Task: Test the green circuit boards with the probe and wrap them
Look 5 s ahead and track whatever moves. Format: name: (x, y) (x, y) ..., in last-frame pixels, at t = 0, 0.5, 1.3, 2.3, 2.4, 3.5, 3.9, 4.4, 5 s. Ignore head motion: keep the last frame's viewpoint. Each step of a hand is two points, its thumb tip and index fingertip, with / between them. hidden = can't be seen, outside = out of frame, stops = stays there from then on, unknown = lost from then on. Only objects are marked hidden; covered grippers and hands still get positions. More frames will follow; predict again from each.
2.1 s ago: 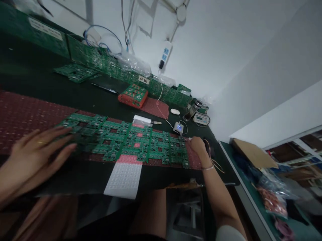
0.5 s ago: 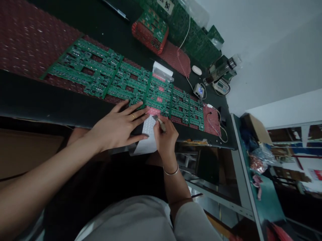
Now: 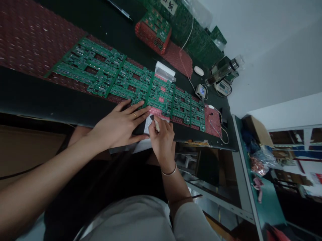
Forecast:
small blade tool with pale handle: (155, 124) (154, 123) (153, 125) (153, 133) (152, 134) (162, 128) (158, 124) (156, 125) (156, 130)
right hand: (153, 121)/(151, 117) (152, 119)/(149, 116) (151, 121)/(148, 118) (149, 130)/(148, 127) (149, 132)/(147, 129) (159, 124)/(157, 119) (155, 120)/(153, 117) (154, 122)/(151, 121) (153, 127)/(150, 126)

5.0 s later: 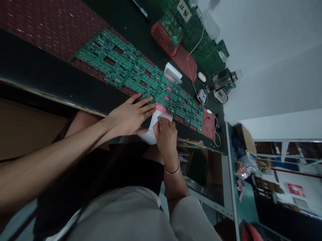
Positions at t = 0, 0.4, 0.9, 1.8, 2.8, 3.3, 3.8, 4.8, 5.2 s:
small blade tool with pale handle: (160, 125) (160, 128) (158, 136) (170, 139) (169, 122) (167, 122) (166, 126) (163, 138) (172, 137)
left hand: (146, 128)/(158, 112) (147, 128)/(159, 112) (147, 127)/(157, 111) (149, 132)/(156, 135) (157, 130)/(166, 109) (156, 130)/(163, 111) (155, 130)/(163, 112) (155, 130)/(162, 114) (154, 130)/(163, 116)
right hand: (158, 122)/(156, 120) (158, 126)/(155, 124) (155, 133)/(153, 130) (167, 136)/(165, 134) (167, 119)/(164, 116) (165, 118)/(162, 116) (164, 123)/(161, 121) (161, 135)/(159, 131) (169, 133)/(167, 129)

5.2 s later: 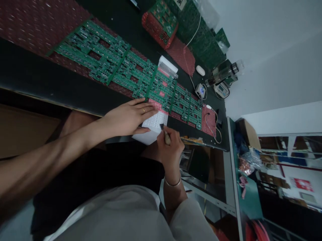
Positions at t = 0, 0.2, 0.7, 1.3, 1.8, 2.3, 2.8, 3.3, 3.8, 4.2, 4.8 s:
small blade tool with pale handle: (166, 135) (167, 123) (164, 119) (162, 127) (161, 133) (160, 139) (170, 121) (169, 120) (168, 125) (166, 129) (165, 137)
left hand: (148, 128)/(158, 113) (148, 129)/(157, 116) (149, 128)/(158, 115) (149, 128)/(156, 115) (149, 128)/(158, 117) (150, 128)/(156, 115) (154, 126)/(159, 116) stops
right hand: (162, 130)/(160, 127) (165, 119)/(163, 117) (162, 115)/(160, 112) (160, 124)/(158, 121) (158, 131)/(157, 127) (158, 136)/(156, 133) (168, 118)/(167, 116) (167, 117)/(165, 115) (166, 122)/(164, 120) (164, 125)/(163, 122) (162, 134)/(160, 131)

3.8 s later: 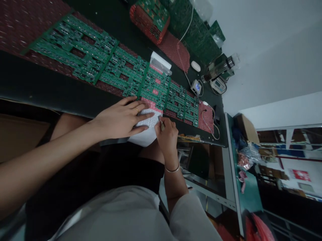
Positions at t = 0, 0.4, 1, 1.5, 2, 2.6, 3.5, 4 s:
small blade tool with pale handle: (163, 125) (160, 128) (159, 137) (169, 127) (166, 120) (165, 127) (163, 138) (173, 141)
left hand: (146, 127)/(153, 116) (146, 126)/(153, 116) (147, 126)/(153, 116) (153, 124)/(156, 112) (154, 124)/(159, 111) (154, 125)/(159, 111) (156, 123)/(160, 112) (155, 127)/(159, 112)
right hand: (160, 121)/(158, 119) (158, 124)/(157, 121) (157, 134)/(155, 131) (166, 122)/(165, 120) (163, 117)/(161, 114) (162, 123)/(160, 121) (160, 134)/(157, 133) (169, 137)/(168, 135)

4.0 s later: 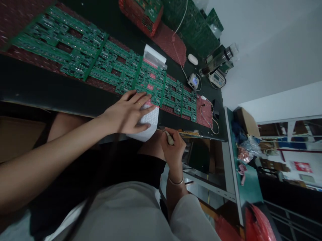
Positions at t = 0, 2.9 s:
small blade tool with pale handle: (168, 136) (215, 92)
long red bubble wrap strip: (57, 47) (24, 52)
right hand: (165, 133)/(163, 130) (193, 113)/(189, 112)

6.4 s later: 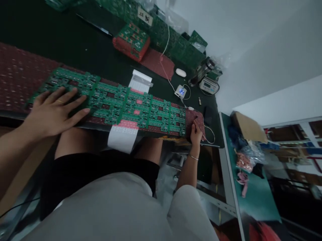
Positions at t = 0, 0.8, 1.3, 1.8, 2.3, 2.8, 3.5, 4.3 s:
left hand: (83, 112)/(90, 105) (111, 133)/(117, 127) (110, 137)/(120, 128) (112, 136)/(118, 131) (111, 133)/(115, 133) (87, 106)/(90, 108) (94, 85)/(95, 87) (94, 88)/(97, 91)
right hand: (193, 124)/(193, 122) (194, 126)/(193, 124) (192, 126)/(191, 125) (191, 126)/(190, 125) (190, 126)/(190, 125) (190, 126)/(190, 125) (188, 127)/(188, 125) (199, 111)/(197, 111)

